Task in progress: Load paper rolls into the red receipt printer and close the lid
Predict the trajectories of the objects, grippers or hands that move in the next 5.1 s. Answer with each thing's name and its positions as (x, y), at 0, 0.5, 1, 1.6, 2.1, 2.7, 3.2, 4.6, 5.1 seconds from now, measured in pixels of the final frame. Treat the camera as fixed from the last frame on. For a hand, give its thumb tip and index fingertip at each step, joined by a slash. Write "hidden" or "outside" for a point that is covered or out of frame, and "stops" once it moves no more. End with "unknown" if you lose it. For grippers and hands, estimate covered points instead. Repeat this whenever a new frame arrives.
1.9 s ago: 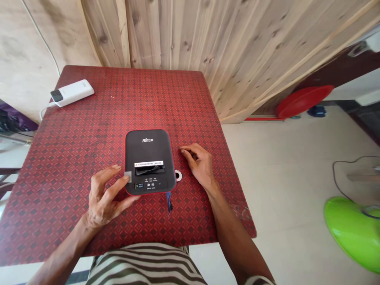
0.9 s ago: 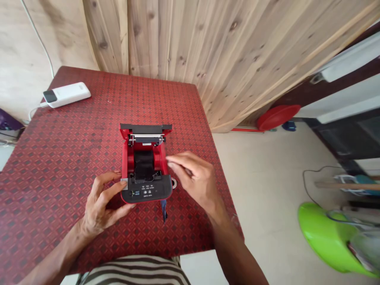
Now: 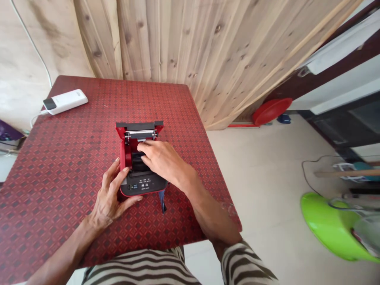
black paper roll with white end: (138, 161) (137, 163) (137, 163) (143, 161) (170, 145) (169, 147) stops
dark paper roll with blue tail: (171, 178) (171, 178) (171, 178) (171, 178) (171, 178) (171, 178) (170, 178) (140, 166) (141, 162)
left hand: (139, 194)/(127, 170) (139, 193)/(128, 170) (139, 194)/(128, 169) (139, 193)/(128, 169) (139, 192)/(128, 168) (140, 192)/(129, 168) (140, 193)/(129, 167) (139, 194)/(128, 169) (131, 191)/(113, 150)
right hand: (144, 154)/(139, 154) (140, 150)/(135, 154) (138, 156)/(136, 157) (144, 163)/(143, 159) (164, 149)/(168, 142) (170, 154)/(167, 146) (173, 180)/(170, 171) (148, 162)/(132, 163) (144, 176)/(142, 176)

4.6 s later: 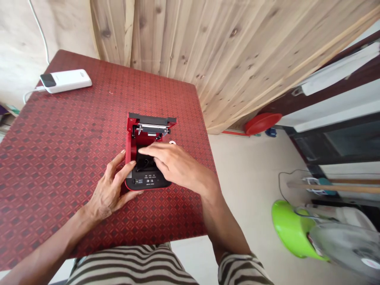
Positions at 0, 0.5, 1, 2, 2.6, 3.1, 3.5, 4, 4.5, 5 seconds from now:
dark paper roll with blue tail: (145, 160) (148, 156) hidden hidden hidden hidden (149, 155) (146, 155) (145, 152) (174, 174)
left hand: (139, 188)/(133, 162) (137, 185)/(122, 141) (152, 181)/(152, 140) (134, 186)/(131, 166) (132, 187)/(130, 169) (134, 188)/(132, 168) (135, 188)/(132, 169) (133, 187)/(130, 168) stops
right hand: (154, 156)/(137, 156) (151, 171)/(148, 171) (160, 181)/(155, 179) (180, 192)/(169, 171) (187, 165)/(172, 167) (179, 157)/(171, 167) (179, 157)/(170, 167) (149, 154)/(145, 152) (151, 153)/(146, 153) (173, 179)/(172, 171)

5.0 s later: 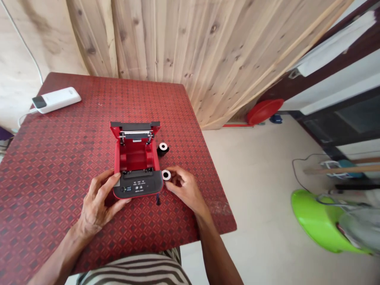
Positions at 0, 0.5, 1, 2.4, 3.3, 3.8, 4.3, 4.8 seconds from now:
black paper roll with white end: (163, 149) (163, 149) (171, 173) (137, 161) hidden hidden hidden (138, 161)
left hand: (125, 193)/(117, 173) (125, 193)/(117, 173) (126, 195)/(119, 174) (118, 178)/(102, 138) (135, 195)/(137, 165) (132, 195)/(120, 169) (124, 196)/(117, 178) (126, 195)/(118, 179)
right hand: (167, 182)/(165, 174) (171, 154)/(168, 144) (168, 180)/(158, 167) (142, 175)/(134, 178) (157, 172)/(153, 166) (164, 154)/(160, 155) stops

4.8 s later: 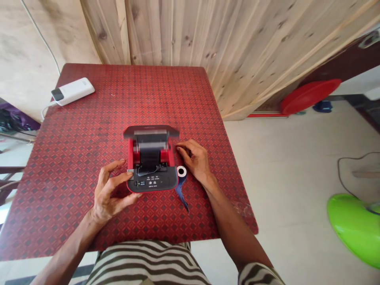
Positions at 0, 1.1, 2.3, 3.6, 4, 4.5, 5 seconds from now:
black paper roll with white end: (150, 156) (150, 157) (177, 141) stops
dark paper roll with blue tail: (181, 173) hidden (181, 170) (147, 154) (147, 156) hidden hidden
left hand: (139, 188)/(131, 174) (137, 189)/(130, 172) (137, 188)/(130, 170) (136, 192)/(131, 173) (132, 160)/(117, 119) (153, 204)/(146, 163) (153, 191)/(148, 165)
right hand: (178, 147)/(175, 149) (153, 158)/(149, 153) (182, 177)/(178, 170) (156, 173)/(139, 170) (156, 172)/(148, 176) (162, 182)/(149, 178) (197, 149)/(191, 147)

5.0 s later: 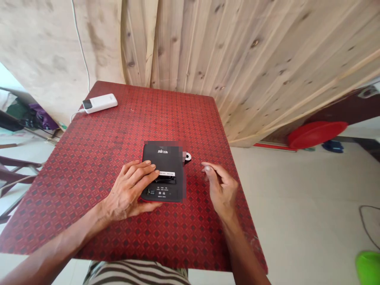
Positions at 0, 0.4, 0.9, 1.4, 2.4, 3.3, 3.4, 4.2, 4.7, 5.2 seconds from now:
black paper roll with white end: (188, 158) (188, 158) (188, 158) (188, 158) (188, 158) (188, 158) (188, 158) (186, 158) (169, 167) (157, 168)
dark paper roll with blue tail: hidden hidden hidden hidden (159, 169) (189, 170) (210, 181) (188, 189) stops
left hand: (160, 201)/(161, 174) (146, 200)/(144, 182) (145, 201)/(144, 179) (145, 195)/(144, 178) (145, 198)/(142, 181) (148, 198)/(146, 176) stops
right hand: (207, 168)/(200, 165) (195, 169)/(191, 167) (195, 169)/(191, 168) (195, 168)/(191, 169) (190, 174)/(186, 171) (186, 177)/(184, 169) (200, 186)/(201, 177) (184, 163)/(184, 152) (174, 172)/(167, 166) (163, 161)/(155, 160)

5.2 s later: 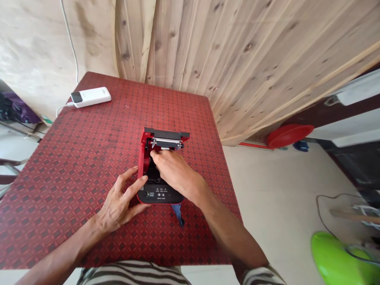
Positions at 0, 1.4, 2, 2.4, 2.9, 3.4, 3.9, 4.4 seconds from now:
left hand: (146, 199)/(144, 177) (161, 207)/(164, 160) (154, 200)/(162, 174) (145, 201)/(145, 184) (146, 201)/(144, 181) (145, 201)/(143, 181) stops
right hand: (161, 161)/(152, 160) (167, 192)/(166, 192) (188, 162)/(184, 162) (182, 159)/(178, 160) (180, 162)/(174, 158) (179, 168)/(172, 171) (181, 168)/(174, 175) (180, 165)/(171, 162)

